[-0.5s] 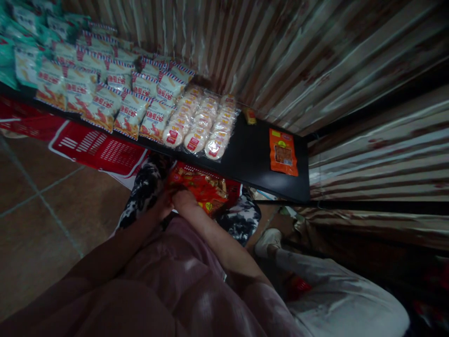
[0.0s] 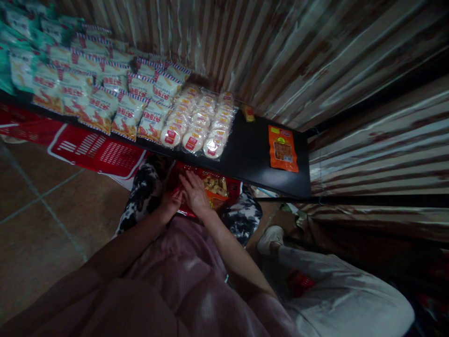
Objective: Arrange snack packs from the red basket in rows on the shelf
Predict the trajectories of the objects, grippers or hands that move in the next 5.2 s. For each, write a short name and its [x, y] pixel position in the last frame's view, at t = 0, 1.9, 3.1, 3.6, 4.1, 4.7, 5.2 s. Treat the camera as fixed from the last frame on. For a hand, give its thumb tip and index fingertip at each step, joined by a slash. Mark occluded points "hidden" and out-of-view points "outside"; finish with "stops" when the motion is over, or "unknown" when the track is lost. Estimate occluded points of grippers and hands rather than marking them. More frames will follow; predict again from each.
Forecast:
round rice cracker pack with red label: hidden hidden hidden hidden [217, 185] [189, 195] [204, 192]
orange snack pouch: [209, 198] [189, 179] [190, 177] [193, 176] [191, 176] [193, 177] hidden

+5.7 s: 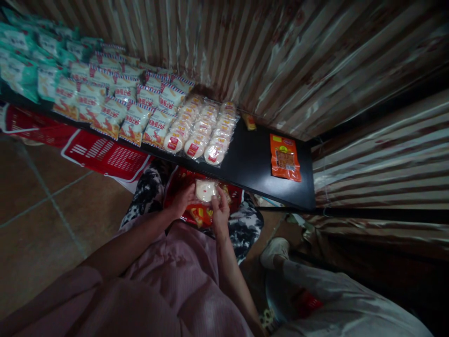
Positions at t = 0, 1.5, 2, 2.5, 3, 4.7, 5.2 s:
round rice cracker pack with red label: [206, 191] [194, 193] [194, 190] [198, 189] [201, 191] [198, 197] [195, 191]
left hand: [194, 185]/[199, 189] [190, 191]/[193, 186] [192, 189]/[193, 187] [192, 192]/[194, 190] [193, 194]/[194, 192] [194, 194]/[192, 194] [190, 192]/[187, 191]
right hand: [215, 197]/[217, 188] [202, 200]/[203, 190] [198, 198]/[198, 190] [196, 198]/[196, 190] [206, 195]/[200, 197] [206, 192]/[205, 190] [201, 194]/[204, 187]

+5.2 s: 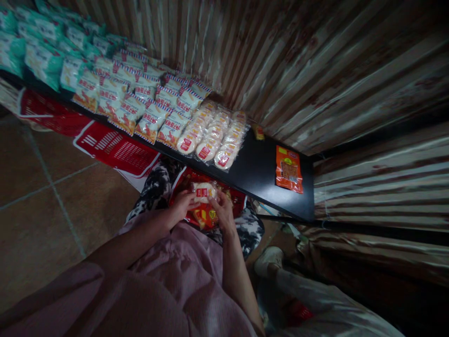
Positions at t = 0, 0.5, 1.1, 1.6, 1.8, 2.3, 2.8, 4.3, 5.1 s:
round rice cracker pack with red label: [203, 193] [201, 188] [203, 184] [202, 176] [202, 172] [202, 165] [203, 160] [204, 156] [205, 156]
right hand: [210, 196]/[212, 189] [206, 198]/[206, 196] [207, 193]/[206, 192] [207, 184]/[205, 182] [207, 180]/[206, 179] [208, 171]/[209, 167] [208, 165]/[211, 160] [222, 160]/[229, 149] [220, 159]/[229, 147]

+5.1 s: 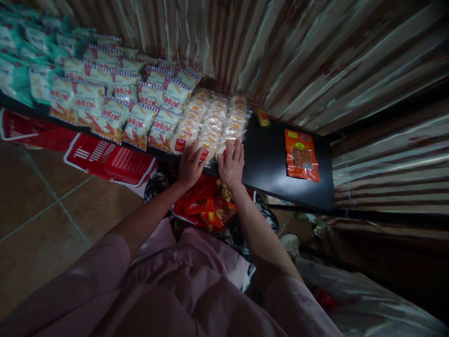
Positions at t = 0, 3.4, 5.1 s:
left hand: [205, 160]/[204, 149] [207, 210]/[209, 202] [210, 215]/[208, 199]

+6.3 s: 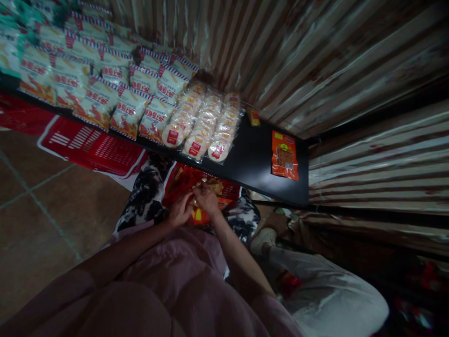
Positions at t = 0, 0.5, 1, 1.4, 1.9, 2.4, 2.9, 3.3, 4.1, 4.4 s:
round rice cracker pack with red label: [196, 198] [198, 199] [208, 197] [218, 196] [211, 193] [206, 190] [203, 187] [205, 185] [192, 190] [194, 190]
left hand: [190, 203]/[195, 195] [193, 201]/[196, 198] [203, 201]/[208, 197] [204, 203]/[208, 200] [204, 195]/[206, 195] [197, 188]/[197, 189] [193, 185]/[193, 186] [195, 187]/[194, 185] [186, 182]/[191, 183] [189, 186]/[190, 184]
right hand: [196, 188]/[198, 185] [195, 202]/[198, 189] unknown

